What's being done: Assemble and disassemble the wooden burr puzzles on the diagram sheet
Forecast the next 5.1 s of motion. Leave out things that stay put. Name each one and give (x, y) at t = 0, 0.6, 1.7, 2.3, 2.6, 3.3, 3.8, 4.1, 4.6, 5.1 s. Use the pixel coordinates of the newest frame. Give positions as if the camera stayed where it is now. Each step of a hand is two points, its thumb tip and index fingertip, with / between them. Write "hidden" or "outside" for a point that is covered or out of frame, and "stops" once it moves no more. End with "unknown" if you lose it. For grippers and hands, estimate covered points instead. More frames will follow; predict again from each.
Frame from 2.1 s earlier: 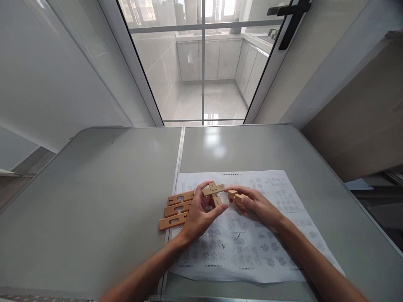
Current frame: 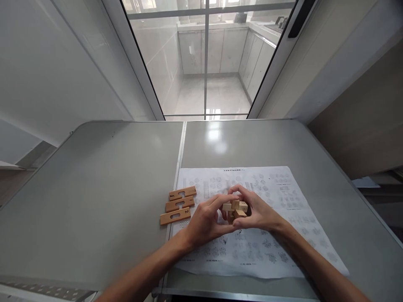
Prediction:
chunky wooden cross burr puzzle: (234, 209) (235, 212) (228, 201) (223, 194) (224, 195) (224, 198) (226, 196) (226, 200) (230, 208) (230, 199)
notched wooden puzzle block: (240, 214) (242, 214) (235, 200) (229, 191) (228, 192) hidden hidden hidden hidden hidden
left hand: (241, 227)/(238, 200) (243, 237)/(238, 199) (239, 222)/(229, 188) (235, 211)/(225, 184) (236, 213)/(226, 186) (234, 211)/(229, 192) (234, 215)/(228, 189) (237, 220)/(228, 187) (241, 228)/(229, 194) (239, 220)/(221, 181)
right hand: (231, 226)/(229, 201) (243, 220)/(227, 216) (238, 194)/(222, 194) (232, 192)/(228, 194) (232, 193)/(229, 199) (231, 197)/(241, 209) (233, 197)/(243, 209) (234, 196)/(243, 213) (233, 199)/(247, 215) (237, 191)/(247, 214)

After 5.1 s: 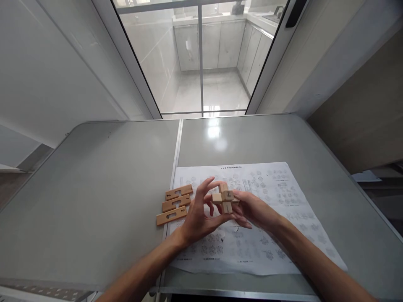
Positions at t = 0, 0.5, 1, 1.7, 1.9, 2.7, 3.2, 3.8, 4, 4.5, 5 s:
chunky wooden cross burr puzzle: (225, 198) (270, 161) (278, 171) stops
flat slotted wooden piece marked 1: (179, 192) (179, 192) (179, 192) (179, 192) (179, 192) hidden hidden (198, 205) (200, 201) (211, 195) (212, 193)
flat notched slotted wooden piece: (176, 203) (176, 203) (176, 203) (176, 203) (176, 203) hidden hidden (200, 213) (203, 209) (218, 202) (212, 206)
flat slotted wooden piece marked 2: (171, 216) (171, 216) (171, 216) (171, 216) (171, 216) hidden hidden (193, 226) (202, 222) (220, 216) (218, 218)
left hand: (235, 219)/(216, 181) (228, 206)/(223, 186) (225, 205)/(225, 193) (212, 197)/(214, 187) (211, 193)/(210, 182) (210, 199)/(206, 173) (224, 226)/(231, 188) (202, 225)/(204, 175) (210, 218)/(208, 177) (218, 197)/(218, 178) (211, 192)/(205, 194)
right hand: (232, 189)/(243, 212) (269, 162)/(267, 167) (262, 167)/(259, 171) (257, 173)/(256, 175) (257, 173)/(256, 174) (255, 172)/(257, 175) (253, 172)/(256, 176) (252, 172)/(257, 177) (252, 172)/(257, 176) (245, 175)/(249, 181) (217, 226)/(215, 211)

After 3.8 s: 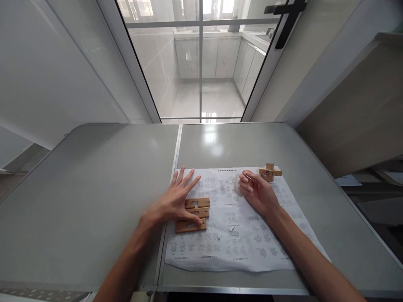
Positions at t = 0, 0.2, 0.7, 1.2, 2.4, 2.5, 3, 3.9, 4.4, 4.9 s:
flat slotted wooden piece marked 1: (197, 202) (199, 199) (212, 193) (204, 191) stops
flat notched slotted wooden piece: (198, 213) (201, 209) (216, 202) (209, 206) (201, 182) (203, 182) (205, 183) (217, 200) stops
flat slotted wooden piece marked 2: (191, 226) (200, 222) (217, 216) (215, 217) (219, 201) (221, 198) (223, 190) (223, 181) stops
left hand: (200, 225)/(202, 177) (208, 218)/(206, 179) (215, 198)/(215, 180) (208, 193)/(203, 195) (203, 181)/(201, 188) (205, 182)/(203, 189) (211, 189)/(207, 190) (217, 199)/(218, 203) stops
right hand: (247, 174)/(251, 178) (246, 174)/(251, 178) (241, 176)/(244, 182) (214, 225)/(213, 211) (218, 203)/(224, 199) (219, 201)/(224, 200) (224, 190)/(226, 194) (234, 182)/(219, 178) (231, 186)/(220, 178) (230, 188)/(219, 178)

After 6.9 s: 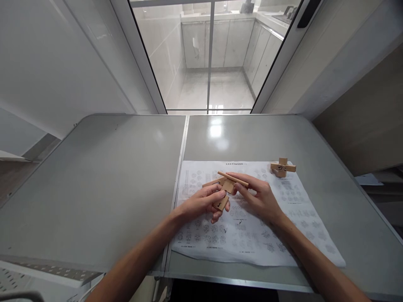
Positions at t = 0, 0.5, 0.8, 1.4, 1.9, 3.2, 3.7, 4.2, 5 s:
flat notched slotted wooden piece: (225, 194) (225, 195) (224, 194) (225, 196) (224, 196) (225, 183) stops
left hand: (227, 192)/(226, 199) (228, 193)/(226, 200) (228, 192)/(227, 198) (229, 194)/(227, 200) (228, 194)/(228, 200) (225, 186)/(229, 193) (220, 184)/(225, 187) stops
right hand: (236, 185)/(227, 174) (236, 185)/(229, 176) (235, 188)/(228, 176) (236, 187)/(228, 179) (235, 188)/(227, 179) (241, 184)/(234, 172) (243, 180)/(240, 185) (241, 184)/(239, 187) (241, 184)/(242, 188)

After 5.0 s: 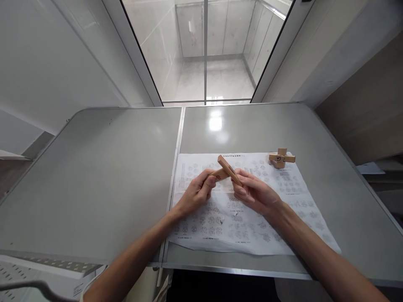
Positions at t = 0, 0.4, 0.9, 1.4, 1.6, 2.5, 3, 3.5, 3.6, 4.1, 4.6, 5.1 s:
flat slotted wooden piece marked 1: (205, 178) (205, 178) (205, 178) (205, 178) (205, 178) (205, 178) (205, 178) (205, 178) (205, 178) (205, 178) (215, 181) (221, 181)
flat notched slotted wooden piece: (219, 175) (218, 176) (218, 177) (219, 176) (219, 176) (221, 175) (222, 174) (224, 176) (224, 176) (210, 166) (207, 167) (207, 166)
flat slotted wooden piece marked 2: (229, 170) (229, 171) (229, 171) (228, 172) (227, 173) (223, 174) (224, 175) (225, 177) (226, 177) (211, 164) (208, 163) (208, 163)
left hand: (215, 177)/(221, 180) (215, 177)/(221, 180) (216, 179)/(221, 183) (215, 178)/(223, 179) (216, 179)/(222, 182) (218, 177)/(223, 184) (222, 179)/(220, 187) (222, 181)/(222, 189) (222, 181)/(223, 190) (209, 169)/(211, 178) (206, 166)/(211, 173) (205, 166)/(210, 173)
right hand: (236, 177)/(238, 181) (235, 178)/(237, 184) (236, 178)/(235, 184) (234, 179)/(234, 185) (234, 179)/(236, 187) (233, 175)/(228, 186) (233, 179)/(237, 189) (233, 182)/(243, 192) (232, 182)/(243, 192) (234, 174)/(235, 182) (223, 187)/(216, 178) (225, 185)/(224, 184)

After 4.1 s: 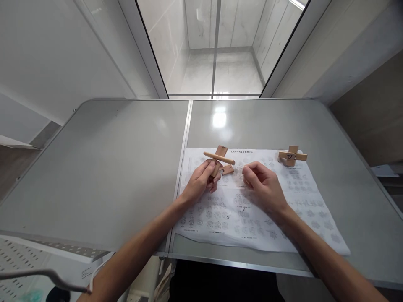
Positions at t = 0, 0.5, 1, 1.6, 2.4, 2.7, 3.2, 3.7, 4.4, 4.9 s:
flat slotted wooden piece marked 1: (226, 169) (223, 175) (230, 175) (250, 165) (248, 168) (245, 170) (243, 171) (237, 169) (235, 167) (235, 174)
flat notched slotted wooden piece: (219, 159) (215, 160) (215, 159) (216, 160) (224, 168) (226, 172) (226, 173) (224, 174) (232, 175) (234, 179)
flat slotted wooden piece marked 2: (219, 158) (216, 156) (216, 156) (216, 156) (226, 164) (226, 166) (226, 167) (221, 163) (226, 167) (233, 175)
left hand: (218, 162)/(219, 172) (215, 159)/(219, 167) (214, 159)/(218, 166) (214, 159)/(218, 167) (221, 169)/(226, 176) (225, 172)/(224, 183) (226, 173)/(221, 186) (223, 171)/(217, 185) (229, 181)/(233, 191) (232, 188)/(234, 201)
right hand: (243, 169)/(243, 176) (230, 181)/(224, 172) (232, 179)/(232, 178) (251, 163)/(246, 164) (250, 172)/(239, 161) (248, 175)/(235, 164) (246, 176)/(234, 165) (243, 180)/(235, 159) (241, 175)/(236, 174) (243, 178)/(237, 181)

